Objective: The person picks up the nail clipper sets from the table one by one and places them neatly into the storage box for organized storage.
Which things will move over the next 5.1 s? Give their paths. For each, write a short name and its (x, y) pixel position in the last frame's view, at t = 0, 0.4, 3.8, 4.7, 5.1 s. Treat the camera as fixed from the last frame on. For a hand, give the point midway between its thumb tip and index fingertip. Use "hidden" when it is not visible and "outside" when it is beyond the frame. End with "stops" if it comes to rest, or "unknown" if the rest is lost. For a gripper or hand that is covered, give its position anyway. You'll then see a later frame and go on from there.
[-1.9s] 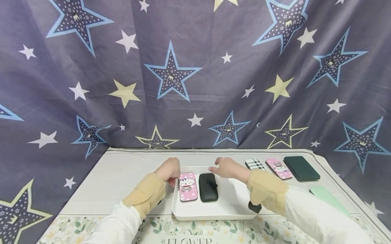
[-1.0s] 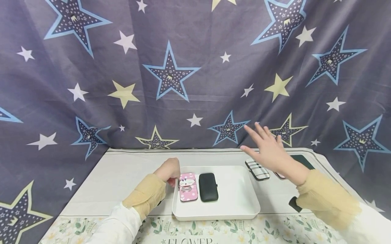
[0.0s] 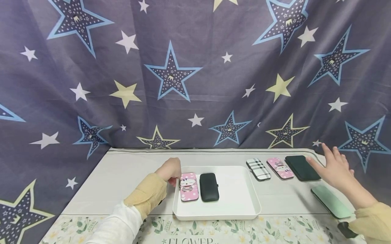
mint green nail clipper case: (331, 202) (331, 202) (319, 193) (296, 171) (279, 164)
right hand: (310, 149) (321, 166) (309, 185) (288, 165) (272, 157)

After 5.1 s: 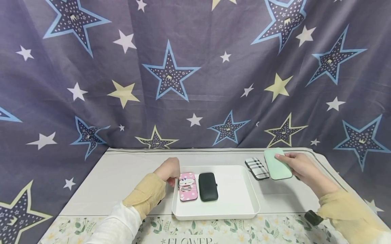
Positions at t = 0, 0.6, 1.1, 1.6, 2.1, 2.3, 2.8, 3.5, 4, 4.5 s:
mint green nail clipper case: (277, 163) (252, 163) (238, 170) (231, 176) (228, 181) (227, 181) stops
right hand: (271, 156) (245, 156) (232, 163) (226, 168) (224, 172) (223, 173) (223, 176) (223, 178) (224, 181) (225, 173)

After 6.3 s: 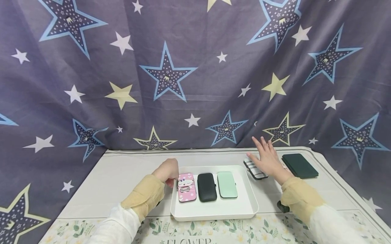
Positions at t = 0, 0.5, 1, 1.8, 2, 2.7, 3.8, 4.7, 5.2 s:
black and white plaid nail clipper case: (255, 169) (255, 169) (253, 168) (254, 168) (255, 168) (254, 166) (255, 156) (240, 141) (224, 142)
right hand: (245, 145) (244, 154) (248, 161) (249, 164) (249, 165) (247, 163) (248, 152) (234, 136) (217, 137)

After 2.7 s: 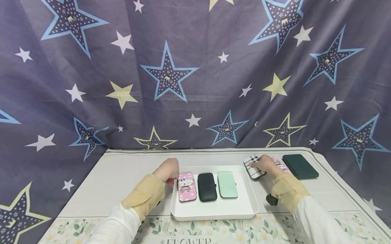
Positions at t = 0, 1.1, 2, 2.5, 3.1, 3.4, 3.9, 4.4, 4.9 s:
black and white plaid nail clipper case: (255, 167) (256, 156) (241, 142) (225, 143) (205, 153) (198, 161) (191, 172) (189, 181) (187, 182)
right hand: (248, 164) (249, 153) (234, 136) (218, 137) (198, 148) (192, 155) (186, 167) (184, 175) (183, 178)

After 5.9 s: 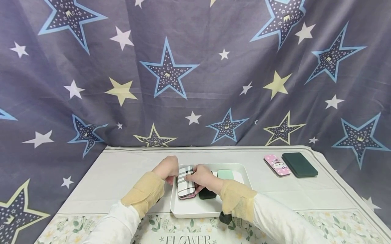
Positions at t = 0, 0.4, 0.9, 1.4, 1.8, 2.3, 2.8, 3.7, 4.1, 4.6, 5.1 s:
right hand: (184, 177) (185, 178) (185, 180) (188, 179) (187, 170) (192, 151) (210, 129) (257, 122) (265, 129) (267, 143) (268, 152)

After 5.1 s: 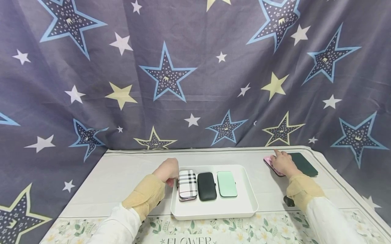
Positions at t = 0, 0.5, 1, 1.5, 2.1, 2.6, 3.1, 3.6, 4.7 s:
pink cartoon nail clipper case: (272, 165) (273, 164) (272, 164) (272, 164) (271, 164) (272, 163) (274, 157) (270, 150) (249, 141)
right hand: (267, 152) (271, 162) (269, 162) (267, 158) (265, 157) (267, 157) (268, 153) (263, 146) (243, 135)

